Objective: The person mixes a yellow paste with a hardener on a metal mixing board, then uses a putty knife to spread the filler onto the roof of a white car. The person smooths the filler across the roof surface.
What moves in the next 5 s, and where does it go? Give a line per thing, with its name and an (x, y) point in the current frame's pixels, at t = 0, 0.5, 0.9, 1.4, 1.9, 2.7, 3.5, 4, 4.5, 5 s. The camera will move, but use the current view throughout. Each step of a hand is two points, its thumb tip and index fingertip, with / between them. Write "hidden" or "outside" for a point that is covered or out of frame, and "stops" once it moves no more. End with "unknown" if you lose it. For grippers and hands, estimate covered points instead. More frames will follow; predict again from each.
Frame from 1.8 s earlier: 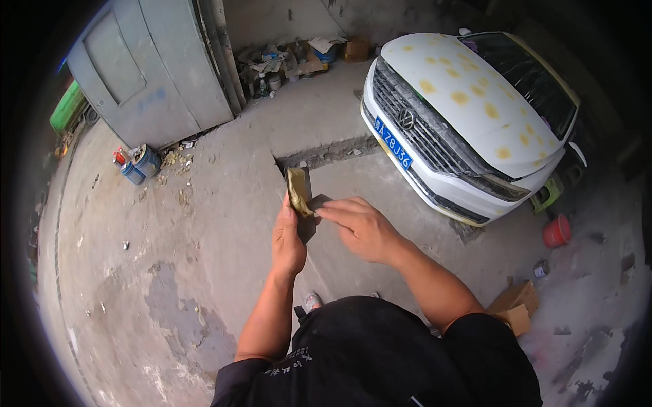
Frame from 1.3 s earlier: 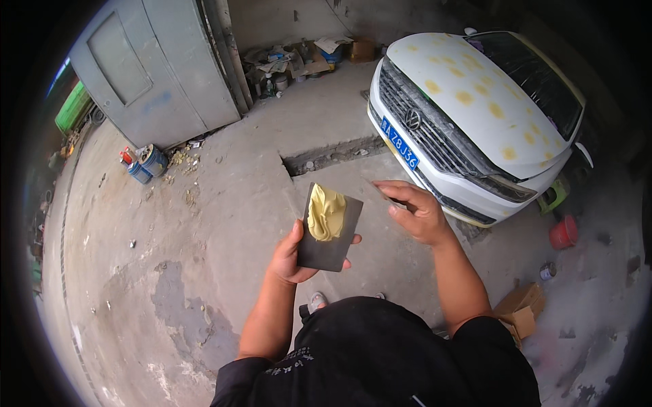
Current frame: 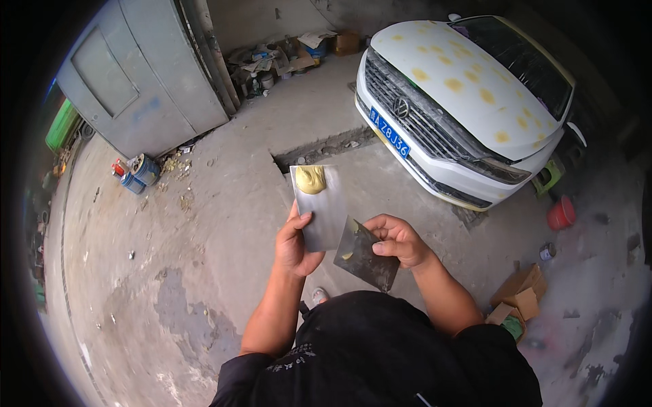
metal mixing board with yellow filler: (319, 208) (366, 199) (437, 196) (468, 209) (464, 154) (524, 181) (564, 222) (564, 212) (570, 194) (582, 192)
flat metal putty knife: (367, 254) (412, 238) (462, 207) (496, 189) (489, 154) (553, 207) (584, 222) (577, 222) (584, 197) (577, 209)
left hand: (308, 214)/(314, 184) (360, 207)/(365, 180) (432, 206)/(437, 199) (454, 188)/(473, 199) (459, 146)/(465, 148) (520, 161)/(528, 181) (565, 201)/(568, 221) (566, 205)/(565, 211) (570, 180)/(574, 198) (581, 182)/(581, 193)
right hand: (381, 243)/(366, 224) (422, 232)/(415, 213) (472, 203)/(465, 184) (502, 211)/(496, 194) (493, 172)/(490, 152) (548, 216)/(553, 202) (581, 238)/(586, 224) (574, 235)/(578, 221) (584, 213)/(585, 197) (580, 212)/(581, 208)

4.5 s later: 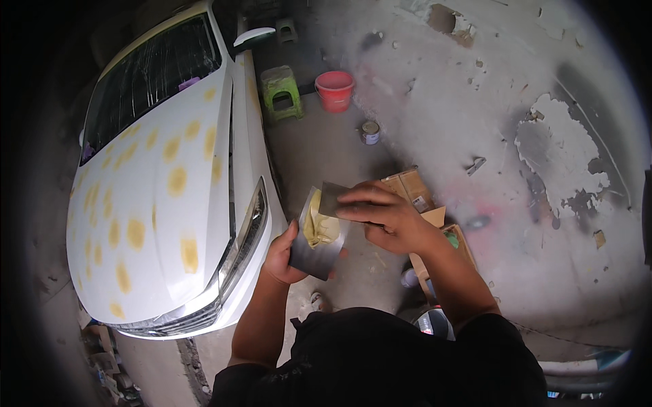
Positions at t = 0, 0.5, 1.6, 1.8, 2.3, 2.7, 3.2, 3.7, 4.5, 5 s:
metal mixing board with yellow filler: (318, 234) (326, 155) (357, 88) (350, 84) (326, 65) (303, 61) (329, 51) (332, 41) (310, 32) (317, 27)
flat metal putty knife: (341, 202) (353, 193) (367, 77) (370, 71) (388, 61) (411, 78) (407, 67) (350, 55) (315, 20) (336, 27)
left hand: (286, 219)/(328, 216) (303, 156)/(328, 149) (351, 88)/(355, 88) (339, 80)/(350, 83) (310, 59)/(327, 62) (294, 55)/(300, 56) (320, 44)/(326, 48) (323, 36)/(331, 42) (299, 29)/(313, 31) (311, 25)/(315, 26)
right hand: (375, 223)/(345, 213) (362, 187)/(356, 169) (384, 93)/(371, 80) (383, 84)/(369, 71) (392, 69)/(387, 57) (415, 80)/(412, 74) (409, 69)/(407, 64) (356, 54)/(351, 51) (327, 24)/(319, 19) (340, 26)/(336, 24)

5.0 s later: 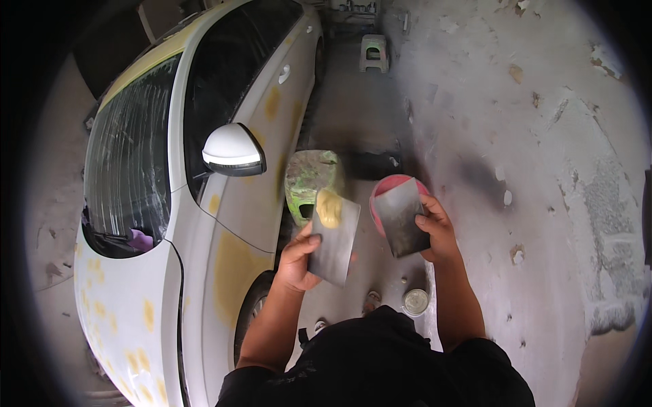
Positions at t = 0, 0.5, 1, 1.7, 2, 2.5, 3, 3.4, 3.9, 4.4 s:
metal mixing board with yellow filler: (333, 237) (321, 229) (296, 164) (288, 133) (300, 151) (287, 133) (295, 156) (269, 144) (277, 155) (262, 152)
flat metal putty knife: (403, 218) (358, 218) (361, 171) (317, 119) (304, 119) (307, 124) (290, 123) (313, 140) (289, 103) (262, 118)
left hand: (310, 235)/(334, 215) (320, 226)/(337, 222) (287, 169)/(284, 150) (282, 152)/(293, 145) (272, 151)/(301, 137) (280, 137)/(278, 125) (264, 162)/(291, 144) (246, 155)/(267, 136) (258, 157)/(275, 146) (244, 160)/(256, 145)
right hand: (413, 223)/(408, 198) (363, 209)/(350, 194) (365, 167)/(356, 152) (329, 114)/(317, 103) (335, 125)/(317, 118) (321, 124)/(304, 118) (322, 125)/(300, 124) (326, 132)/(311, 122) (306, 102)/(289, 93) (286, 125)/(268, 117)

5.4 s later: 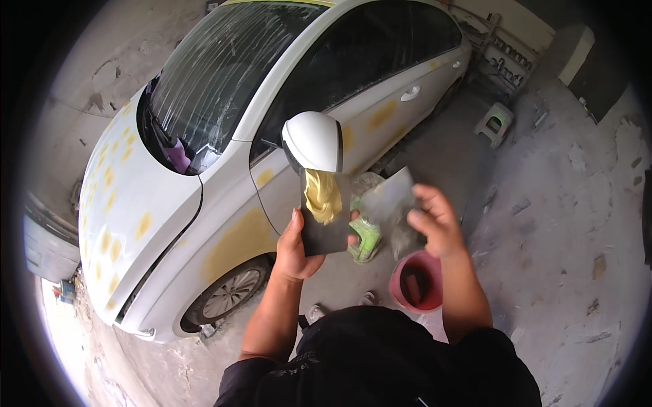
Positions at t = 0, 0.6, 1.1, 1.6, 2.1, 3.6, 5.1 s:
metal mixing board with yellow filler: (326, 212) (364, 215) (414, 150) (416, 116) (426, 112) (329, 1) (267, 16)
flat metal putty knife: (392, 212) (393, 190) (458, 169) (468, 161) (443, 135) outside outside
left hand: (292, 211)/(333, 193) (340, 198)/(372, 197) (405, 147)/(408, 138) (412, 115)/(407, 104) (423, 111)/(421, 104) outside/(319, 3) (271, 18)/(262, 18)
right hand: (402, 218)/(399, 195) (422, 210)/(413, 191) (468, 167)/(463, 151) (476, 161)/(470, 147) (446, 134)/(438, 124) outside outside

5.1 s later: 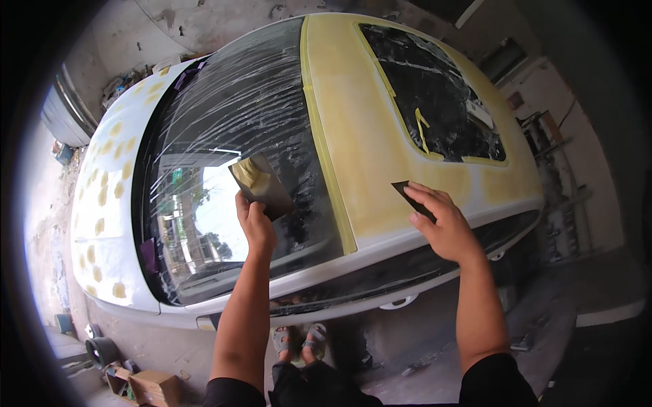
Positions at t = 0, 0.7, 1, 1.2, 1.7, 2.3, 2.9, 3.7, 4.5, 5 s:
metal mixing board with yellow filler: (261, 187) (267, 175) (267, 174) (269, 174) (269, 173) (268, 173) (267, 170) (266, 168) (264, 177) (265, 180)
flat metal putty knife: (413, 200) (345, 79) (331, 74) (327, 74) (327, 71) (319, 82) (326, 108) (347, 166) (371, 226) (344, 131)
left hand: (259, 205)/(254, 184) (267, 192)/(255, 175) (269, 193)/(256, 177) (270, 193)/(256, 176) (270, 194)/(257, 176) (268, 193)/(256, 175) (266, 190)/(255, 172) (264, 184)/(254, 169) (262, 193)/(256, 177) (264, 200)/(255, 182)
right hand: (415, 215)/(409, 189) (353, 84)/(345, 83) (337, 77)/(332, 78) (335, 75)/(330, 77) (333, 71)/(330, 74) (331, 84)/(323, 84) (337, 110)/(329, 108) (364, 175)/(352, 165) (384, 253)/(368, 233) (355, 138)/(348, 126)

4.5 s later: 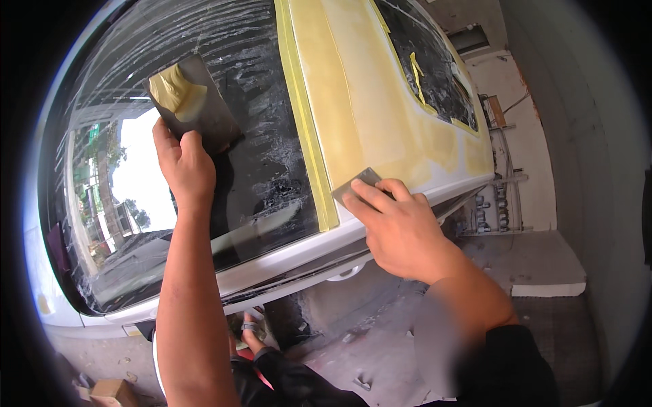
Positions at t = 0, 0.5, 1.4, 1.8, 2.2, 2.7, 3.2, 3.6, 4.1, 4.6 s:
metal mixing board with yellow filler: (194, 108) (195, 114) (193, 119) (193, 121) (192, 120) (194, 121) (195, 121) (192, 117) (190, 112) (195, 126)
flat metal putty knife: (359, 189) (328, 53) (326, 60) (336, 62) (314, 47) (325, 57) (325, 82) (311, 71) (352, 164) (380, 200)
left hand: (188, 134)/(180, 110) (189, 146)/(178, 116) (190, 154)/(176, 120) (191, 156)/(176, 123) (190, 155)/(176, 122) (191, 153)/(178, 120) (191, 152)/(178, 120) (188, 150)/(177, 119) (184, 142)/(176, 116) (190, 156)/(188, 129)
right hand: (377, 228)/(355, 200) (344, 63)/(333, 49) (354, 73)/(329, 68) (361, 76)/(337, 71) (336, 54)/(323, 47) (347, 65)/(329, 60) (349, 82)/(330, 72) (333, 74)/(321, 69) (375, 201)/(350, 175) (392, 233)/(375, 203)

